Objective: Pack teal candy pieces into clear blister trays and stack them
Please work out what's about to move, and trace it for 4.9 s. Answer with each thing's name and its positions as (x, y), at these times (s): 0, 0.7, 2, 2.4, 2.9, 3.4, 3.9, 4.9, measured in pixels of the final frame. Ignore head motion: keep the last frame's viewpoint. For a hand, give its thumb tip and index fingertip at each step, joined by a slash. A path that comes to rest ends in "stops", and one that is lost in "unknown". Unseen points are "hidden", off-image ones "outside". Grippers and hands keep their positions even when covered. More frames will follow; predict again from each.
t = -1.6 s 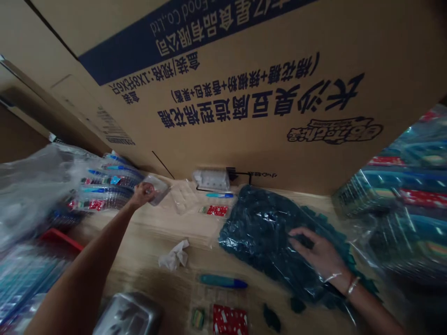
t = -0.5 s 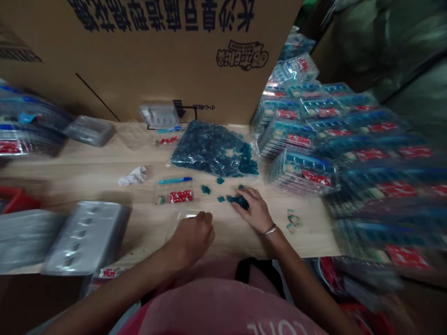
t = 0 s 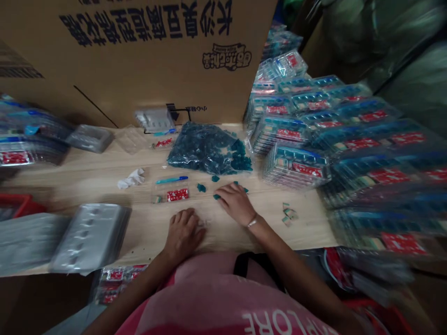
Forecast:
clear blister tray: (196, 226) (200, 226) (204, 222) (193, 229) stops
handful of teal candy pieces: (232, 192) (237, 201) stops
teal candy piece: hidden hidden (244, 190) (253, 196) (199, 220) (201, 223) (187, 224) (194, 229)
left hand: (201, 230)/(199, 223) (196, 231)/(196, 224) (201, 216)/(203, 215) (236, 183)/(242, 187) (200, 226)/(200, 223) (196, 227)/(193, 222) (188, 229)/(188, 220) (197, 234)/(195, 227)
right hand: (222, 198)/(216, 198) (212, 229)/(212, 229) (248, 191)/(245, 189) (258, 198)/(254, 196) (204, 222)/(202, 222) (206, 226)/(204, 227) (201, 230)/(203, 232) (198, 230)/(197, 228)

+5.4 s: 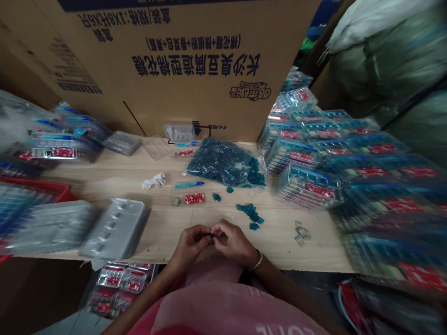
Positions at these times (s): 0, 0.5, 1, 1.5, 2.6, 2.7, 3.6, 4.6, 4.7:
clear blister tray: (214, 229) (214, 229) (214, 229) (214, 229) (210, 234) (210, 234) (210, 235) (222, 234) (222, 234)
teal candy piece: (212, 235) (209, 237) (211, 239) (217, 246) (212, 233) (213, 232) (212, 234) (218, 232) (218, 232)
left hand: (214, 239)/(214, 235) (210, 240)/(214, 235) (212, 243)/(214, 237) (211, 250)/(214, 241) (205, 234)/(209, 234) (206, 236)/(209, 233) (204, 234)/(207, 234) (212, 212)/(212, 205) (217, 209)/(216, 204)
right hand: (216, 239)/(212, 236) (214, 235)/(214, 238) (217, 240)/(212, 240) (215, 250)/(220, 245) (214, 237)/(215, 240) (215, 234)/(216, 237) (218, 239)/(214, 240) (223, 206)/(220, 204) (219, 211)/(219, 210)

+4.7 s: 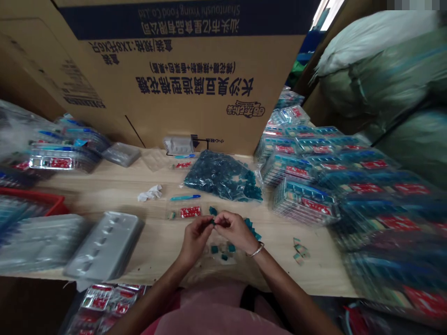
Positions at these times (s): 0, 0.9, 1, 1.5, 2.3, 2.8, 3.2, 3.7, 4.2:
teal candy piece: (213, 221) (211, 237) (211, 239) (205, 240) (206, 253) stops
teal candy piece: hidden hidden hidden hidden hidden hidden hidden (260, 233) (248, 231)
left hand: (213, 225)/(212, 219) (214, 243)/(218, 237) (212, 244)/(220, 239) (209, 240)/(208, 237) (207, 254)/(207, 255) (213, 219)/(218, 221) (214, 215)/(219, 214) (249, 240)/(249, 233) (253, 230)/(248, 224)
right hand: (215, 227)/(215, 225) (216, 240)/(212, 239) (216, 243)/(213, 240) (209, 243)/(209, 238) (216, 229)/(211, 230) (223, 220)/(219, 220) (245, 210)/(241, 210) (261, 238)/(257, 233) (250, 236)/(249, 230)

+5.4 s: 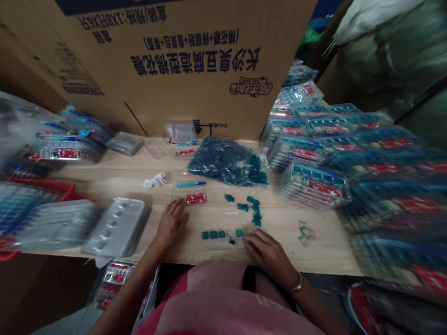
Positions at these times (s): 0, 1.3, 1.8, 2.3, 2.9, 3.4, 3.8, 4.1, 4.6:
clear blister tray: (222, 236) (213, 239) (201, 216) (204, 221) stops
clear blister tray with blue tube and red packet: (191, 194) (199, 222) (201, 216) (204, 221) (208, 219) stops
left hand: (186, 214)/(188, 204) (195, 240)/(194, 222) (186, 213)/(181, 200) (203, 237)/(197, 206) (199, 231)/(202, 210) (198, 228)/(203, 208) (200, 230)/(203, 208) stops
right hand: (248, 244)/(243, 244) (236, 231)/(233, 225) (217, 206)/(215, 202) (220, 210)/(218, 205) (214, 208)/(214, 204) (220, 208)/(218, 206) (256, 201)/(254, 200) (251, 201)/(250, 199) (212, 217)/(212, 218)

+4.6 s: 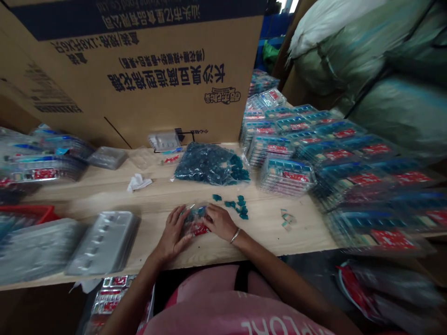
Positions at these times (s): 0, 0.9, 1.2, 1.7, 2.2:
clear blister tray: (196, 221) (200, 223) (198, 224) (196, 234) (227, 248)
clear blister tray with blue tube and red packet: (196, 220) (200, 222) (198, 223) (196, 233) (228, 247)
left hand: (191, 234)/(191, 211) (199, 246)/(199, 216) (199, 241)/(199, 216) (191, 243)/(191, 224) (215, 261)/(222, 242)
right hand: (202, 218)/(202, 220) (215, 216)/(208, 212) (208, 219)/(203, 209) (199, 256)/(194, 223) (224, 265)/(221, 256)

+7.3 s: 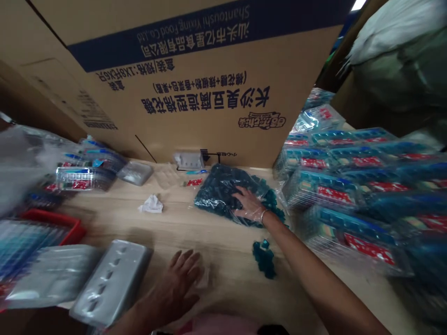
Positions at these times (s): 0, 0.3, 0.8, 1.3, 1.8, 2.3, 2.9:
clear blister tray: (194, 273) (193, 266) (193, 257) (199, 266) (206, 282) (220, 286) (220, 286)
handful of teal candy pieces: hidden (239, 206) (262, 201) (273, 209) (256, 262) (246, 264) (261, 287)
left hand: (194, 289)/(204, 273) (201, 277)/(207, 271) (179, 259)/(186, 248) (204, 262)/(202, 253) (207, 271)/(207, 266) (218, 245)/(226, 243) (235, 262)/(234, 258)
right hand: (233, 210)/(231, 197) (237, 213)/(234, 202) (256, 204)/(254, 199) (265, 208)/(267, 205) (250, 266)/(249, 255) (240, 248)/(239, 254) (238, 261)/(237, 259)

